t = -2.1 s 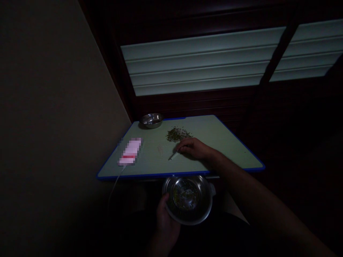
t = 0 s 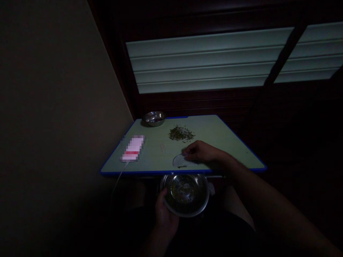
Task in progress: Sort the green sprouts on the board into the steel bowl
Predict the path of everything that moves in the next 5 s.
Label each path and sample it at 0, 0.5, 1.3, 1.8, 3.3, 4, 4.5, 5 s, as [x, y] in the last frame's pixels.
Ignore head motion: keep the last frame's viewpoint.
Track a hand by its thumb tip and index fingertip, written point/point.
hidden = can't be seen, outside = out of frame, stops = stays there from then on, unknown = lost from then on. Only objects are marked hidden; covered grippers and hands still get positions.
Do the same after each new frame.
clear plastic scraper: [181, 161] [181, 163] [181, 164] [181, 163] [189, 138] [186, 141] stops
right hand: [186, 160]/[185, 158] [187, 162]/[186, 161] [188, 164]/[187, 162] [188, 162]/[188, 160] [195, 139]/[194, 140] [192, 141]/[192, 142] [194, 141]/[195, 143] [195, 140]/[196, 141]

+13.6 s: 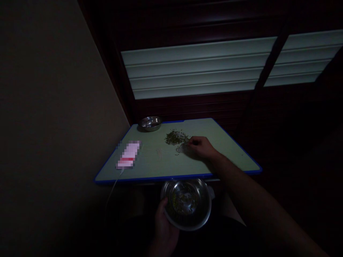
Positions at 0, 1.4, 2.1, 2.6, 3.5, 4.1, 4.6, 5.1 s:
clear plastic scraper: [182, 148] [178, 152] [179, 163] [180, 169] [181, 146] [185, 144] [178, 148] [184, 143]
right hand: [189, 145]/[189, 147] [183, 152]/[181, 148] [184, 163]/[183, 160] [186, 169]/[183, 164] [188, 145]/[189, 147] [191, 145]/[191, 146] [184, 148]/[184, 149] [189, 145]/[190, 146]

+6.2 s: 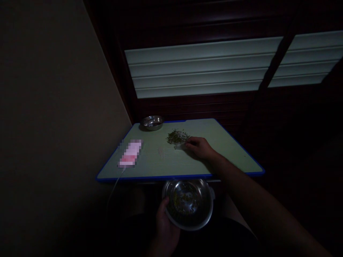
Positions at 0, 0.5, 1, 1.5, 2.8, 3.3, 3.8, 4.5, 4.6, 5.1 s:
large steel bowl: [188, 204] [188, 204] [187, 204] [188, 204] [182, 201] [181, 200] [182, 201] [184, 202] stops
clear plastic scraper: [180, 145] [177, 148] [180, 148] [179, 149] [178, 167] [178, 167] [177, 157] [196, 144] [196, 143] [195, 146]
left hand: [169, 196]/[173, 192] [169, 197]/[174, 194] [169, 197]/[173, 192] [169, 197]/[174, 193] [165, 194]/[168, 188] [164, 193]/[167, 186] [165, 195]/[168, 189] stops
right hand: [186, 145]/[185, 146] [183, 147]/[181, 147] [186, 147]/[187, 149] [185, 146]/[186, 149] [184, 166]/[183, 163] [184, 167]/[181, 164] [185, 156]/[185, 155] [201, 142]/[200, 143] [200, 142]/[200, 144] [197, 145]/[199, 148]

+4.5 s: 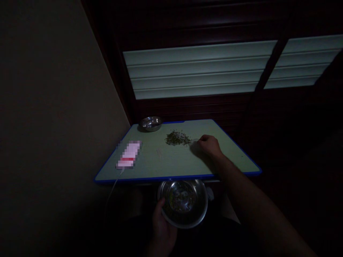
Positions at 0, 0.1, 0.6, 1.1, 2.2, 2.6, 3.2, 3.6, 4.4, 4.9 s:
clear plastic scraper: [195, 144] [195, 144] [193, 146] [191, 145] [179, 146] [171, 148] [168, 150] [172, 150] [190, 138] [191, 139]
right hand: [199, 142]/[198, 144] [199, 143]/[198, 144] [196, 146]/[197, 149] [194, 145]/[195, 148] [186, 148]/[186, 150] [176, 151]/[177, 155] [171, 151]/[173, 156] [175, 145]/[180, 148] [196, 140]/[196, 141] [198, 140]/[196, 141]

